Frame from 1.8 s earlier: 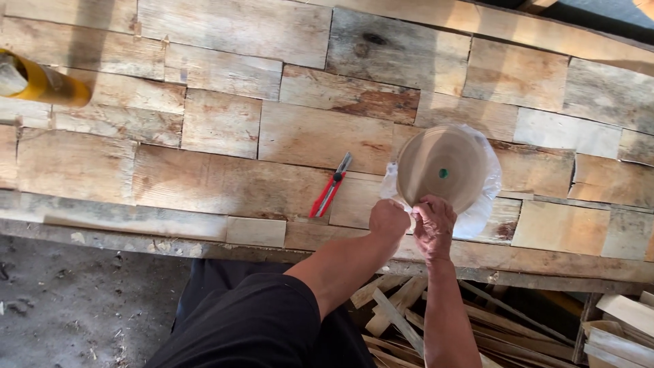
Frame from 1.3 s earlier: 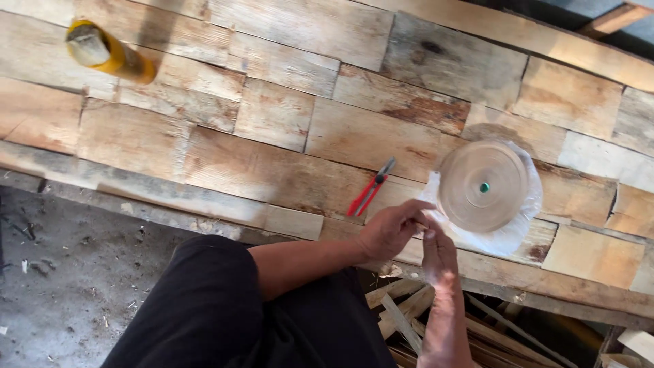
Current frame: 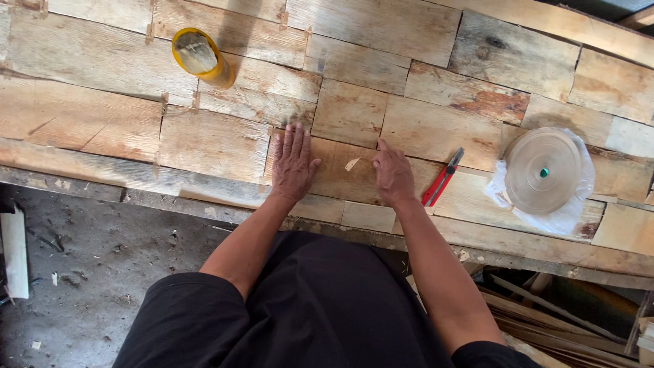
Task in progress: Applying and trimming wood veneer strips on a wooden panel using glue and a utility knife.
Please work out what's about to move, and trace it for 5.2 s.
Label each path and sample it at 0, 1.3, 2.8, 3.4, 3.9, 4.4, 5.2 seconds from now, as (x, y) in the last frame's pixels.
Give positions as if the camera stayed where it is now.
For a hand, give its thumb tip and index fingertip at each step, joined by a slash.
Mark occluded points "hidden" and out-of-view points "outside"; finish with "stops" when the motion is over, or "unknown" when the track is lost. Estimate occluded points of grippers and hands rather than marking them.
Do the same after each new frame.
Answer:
red utility knife: (443, 178) (443, 178) (468, 175) (524, 191) stops
left hand: (320, 159)/(306, 129) (332, 228)/(342, 210) (366, 229)/(379, 203) (362, 227)/(380, 213) (363, 225)/(381, 211) (396, 219)/(409, 202) (413, 206)/(425, 192)
right hand: (376, 164)/(376, 154) (383, 231)/(393, 209) (443, 182)/(463, 174) (428, 189)/(433, 193) (428, 188)/(433, 193) (450, 179)/(453, 180) (448, 171)/(452, 168)

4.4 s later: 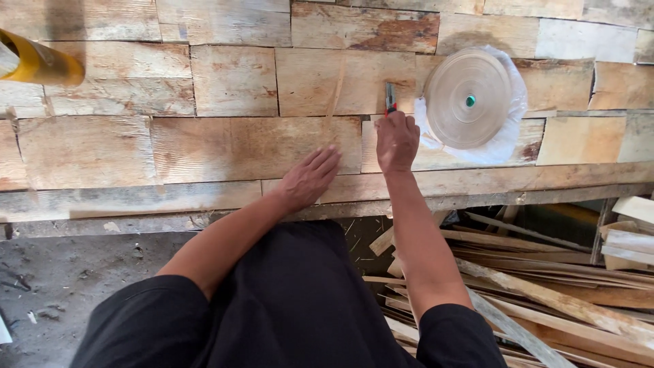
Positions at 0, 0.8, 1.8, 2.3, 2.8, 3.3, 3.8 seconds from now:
red utility knife: (390, 105) (390, 105) (390, 105) (390, 105) (390, 105) (390, 105) (413, 117)
left hand: (327, 184)/(338, 162) (346, 165)/(357, 147) (347, 163)/(358, 147) (346, 162)/(358, 147) (347, 161)/(359, 143) (349, 157)/(360, 140) (348, 163)/(359, 143)
right hand: (376, 126)/(379, 127) (374, 117)/(377, 113) (364, 116)/(366, 112) (366, 115)/(365, 114) (364, 116)/(366, 114) (370, 116)/(367, 113) (384, 137)/(396, 120)

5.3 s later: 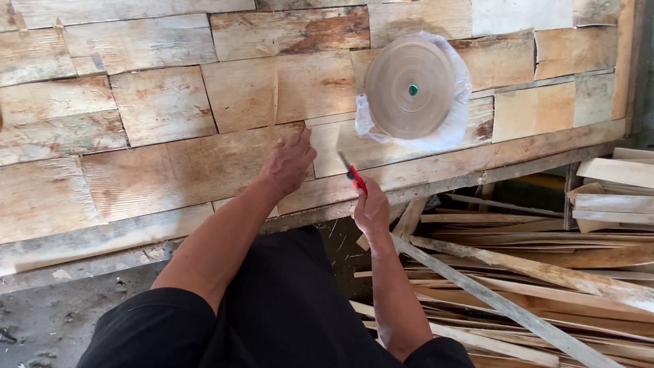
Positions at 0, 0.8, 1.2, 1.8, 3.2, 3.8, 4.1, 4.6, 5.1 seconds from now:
left hand: (309, 172)/(309, 151) (259, 182)/(264, 166) (193, 157)/(147, 135) (192, 158)/(148, 134) (169, 89)/(134, 52) (170, 71)/(133, 29) (166, 52)/(126, 7) stops
right hand: (362, 188)/(360, 179) (308, 163)/(310, 141) (234, 145)/(224, 110) (217, 136)/(213, 95) (192, 59)/(200, 14) (189, 57)/(201, 14) (192, 43)/(202, 4) outside outside

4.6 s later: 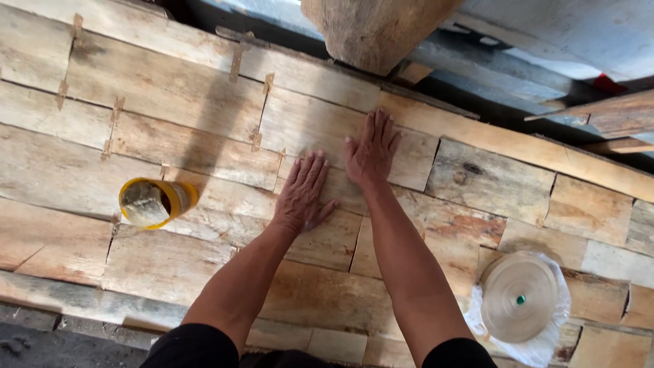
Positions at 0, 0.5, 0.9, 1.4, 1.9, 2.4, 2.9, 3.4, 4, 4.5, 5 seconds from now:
strip of brown paper tape: (405, 254) (405, 254) (405, 254) (405, 254) (405, 254) (405, 254) (398, 258) (403, 257) (255, 280) (221, 296) (226, 303)
left hand: (339, 198)/(325, 156) (339, 198)/(324, 157) (337, 197)/(321, 156) (332, 193)/(322, 157) (329, 220)/(318, 184) (313, 314)/(310, 304) (311, 335)/(307, 323) (180, 239)/(140, 240) (253, 279)/(258, 286) (220, 261)/(216, 273) (190, 250)/(206, 260)
right hand: (349, 138)/(374, 112) (350, 115)/(374, 89) (363, 129)/(394, 109) (369, 186)/(401, 159) (371, 341)/(385, 323) (472, 330)/(475, 323) (412, 233)/(420, 233) (403, 259)/(402, 260) (266, 307)/(270, 304) (231, 355)/(231, 353) outside

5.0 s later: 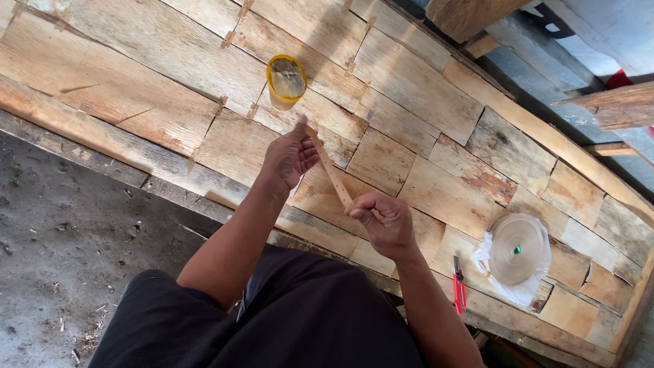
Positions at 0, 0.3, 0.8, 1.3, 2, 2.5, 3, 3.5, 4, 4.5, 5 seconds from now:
strip of brown paper tape: (330, 170) (324, 146) (330, 177) (341, 173) (309, 160) (312, 140) (299, 127) (275, 86) (279, 89) (309, 107) (232, 70)
left hand: (308, 122)/(311, 138) (323, 165)/(339, 181) (306, 150)/(313, 150) (235, 124)/(246, 123) (300, 140)/(325, 123) (288, 127)/(297, 131) (289, 115)/(294, 120) (287, 103)/(262, 97) (289, 92)/(263, 92) (296, 91)/(265, 92) (270, 99)/(261, 95)
right hand: (350, 213)/(352, 212) (349, 186)/(349, 188) (352, 193)/(359, 195) (382, 188)/(387, 189) (348, 146)/(350, 155) (330, 143)/(341, 133) (307, 129)/(309, 131) (293, 100)/(298, 109) (298, 102)/(304, 112) (327, 117)/(337, 123) (301, 72)/(303, 82)

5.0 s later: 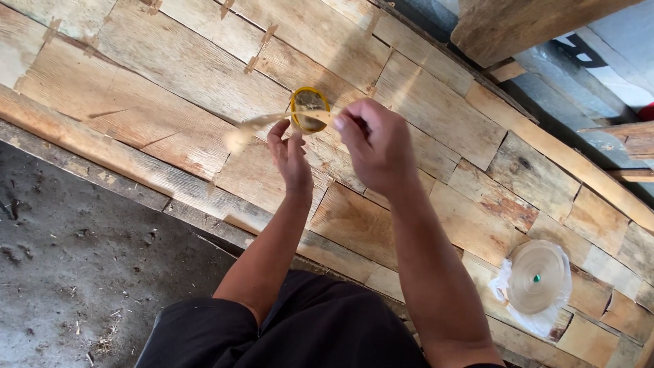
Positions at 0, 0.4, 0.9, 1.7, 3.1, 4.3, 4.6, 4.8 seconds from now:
strip of brown paper tape: (276, 119) (296, 117) (352, 133) (325, 122) (313, 102) (346, 218) (362, 238) (370, 248)
left hand: (298, 127)/(287, 121) (325, 118)/(288, 115) (319, 115)/(288, 117) (313, 138)/(315, 145) (307, 126)/(311, 135) (329, 239)/(332, 248) (349, 264)/(349, 274) (358, 276)/(356, 286)
right hand: (341, 116)/(341, 124) (327, 125)/(331, 133) (385, 151)/(390, 158) (337, 93)/(354, 66) (337, 116)/(331, 121) (369, 194)/(359, 192) (375, 216)/(371, 213) (380, 229)/(378, 225)

